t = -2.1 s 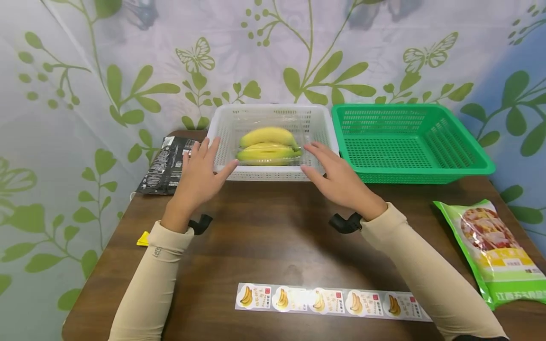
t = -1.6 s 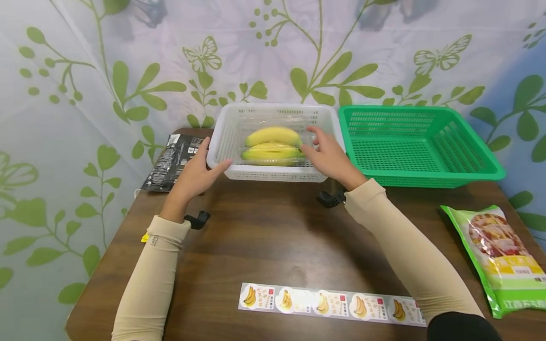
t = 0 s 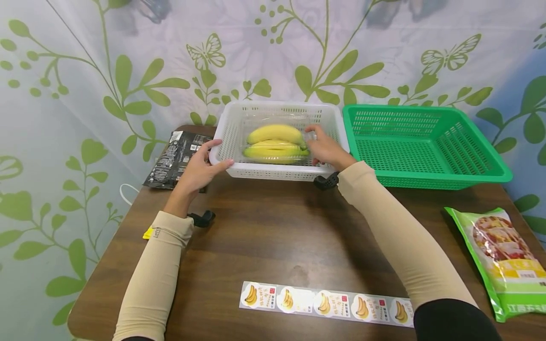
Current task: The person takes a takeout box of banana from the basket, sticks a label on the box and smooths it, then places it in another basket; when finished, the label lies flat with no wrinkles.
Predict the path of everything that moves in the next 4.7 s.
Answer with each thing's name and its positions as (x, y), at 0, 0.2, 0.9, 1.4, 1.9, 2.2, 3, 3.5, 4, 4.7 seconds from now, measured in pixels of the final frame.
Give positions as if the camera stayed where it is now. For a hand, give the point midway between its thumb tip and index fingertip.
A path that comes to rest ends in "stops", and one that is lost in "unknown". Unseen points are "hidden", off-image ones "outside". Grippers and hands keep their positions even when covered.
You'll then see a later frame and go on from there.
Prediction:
clear plastic box of bananas: (276, 140) (277, 140) (281, 138) (282, 132) (279, 120) (283, 129) (316, 172) (310, 219) (308, 233) (310, 228)
right hand: (311, 133) (310, 134) (318, 129) (320, 125) (327, 116) (335, 129) (385, 183) (378, 228) (365, 242) (365, 241)

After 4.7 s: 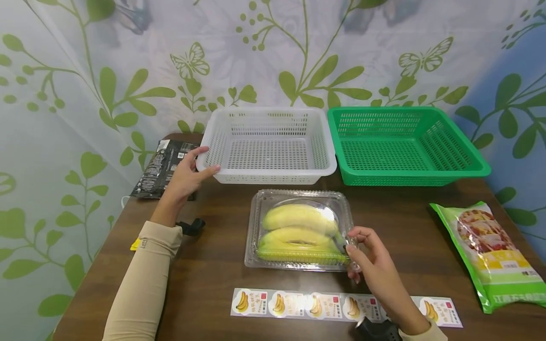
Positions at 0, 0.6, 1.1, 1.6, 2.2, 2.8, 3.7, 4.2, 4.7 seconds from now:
left hand: (215, 156) (210, 152) (222, 219) (240, 286) (249, 305) (250, 302) (249, 309) (257, 305) (259, 306)
right hand: (352, 240) (354, 244) (362, 240) (399, 213) (357, 205) (351, 214) stops

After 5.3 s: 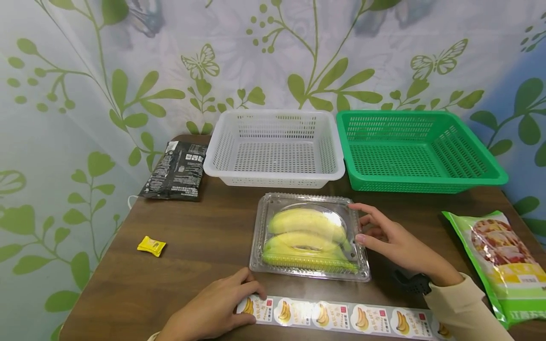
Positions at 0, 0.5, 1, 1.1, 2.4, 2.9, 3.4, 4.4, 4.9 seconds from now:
banana label sticker: (258, 309) (258, 309) (255, 309) (255, 309) (256, 309) (254, 312) (241, 301) (270, 277) (280, 232)
strip of banana labels: (349, 317) (349, 317) (346, 312) (346, 312) (348, 311) (346, 312) (331, 312) (338, 306) (338, 306)
left hand: (264, 313) (264, 311) (263, 313) (262, 314) (263, 301) (258, 304) (239, 289) (269, 273) (292, 235)

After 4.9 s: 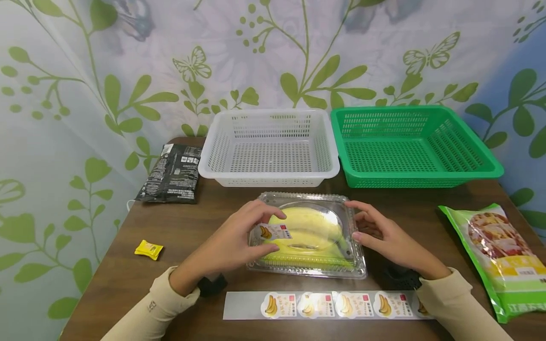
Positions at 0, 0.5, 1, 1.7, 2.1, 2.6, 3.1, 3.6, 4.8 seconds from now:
banana label sticker: (274, 232) (291, 217) (298, 222) (301, 223) (302, 226) stops
left hand: (286, 235) (301, 224) (310, 224) (309, 218) (309, 217) (311, 218) (310, 218) (298, 208) (256, 213)

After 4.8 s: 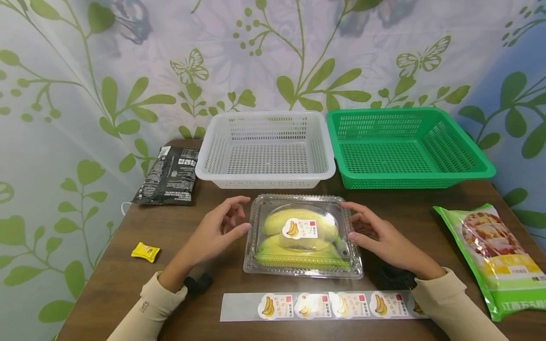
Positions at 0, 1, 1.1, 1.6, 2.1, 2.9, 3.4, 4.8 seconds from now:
clear plastic box of bananas: (303, 236) (303, 236) (303, 236) (303, 236) (303, 235) (302, 236) (310, 237) (362, 187)
banana label sticker: (300, 228) (300, 228) (300, 228) (300, 228) (300, 229) (300, 229) (306, 227) (359, 177)
left hand: (253, 213) (262, 226) (262, 227) (262, 228) (263, 228) (263, 227) (264, 221) (312, 171)
right hand: (351, 218) (440, 176) (459, 172) (510, 166) (490, 168) stops

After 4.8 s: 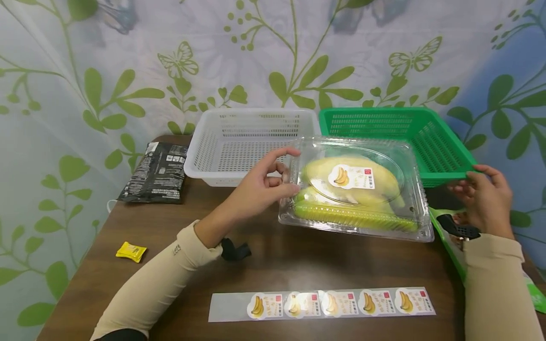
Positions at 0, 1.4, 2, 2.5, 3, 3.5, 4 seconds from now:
clear plastic box of bananas: (354, 188) (396, 139) (387, 145) (391, 146) (392, 145) stops
banana label sticker: (351, 177) (396, 126) (390, 140) (392, 139) (389, 139) (391, 138) (396, 139)
left hand: (303, 171) (366, 122) (372, 132) (370, 135) (364, 139) (365, 128) (345, 152)

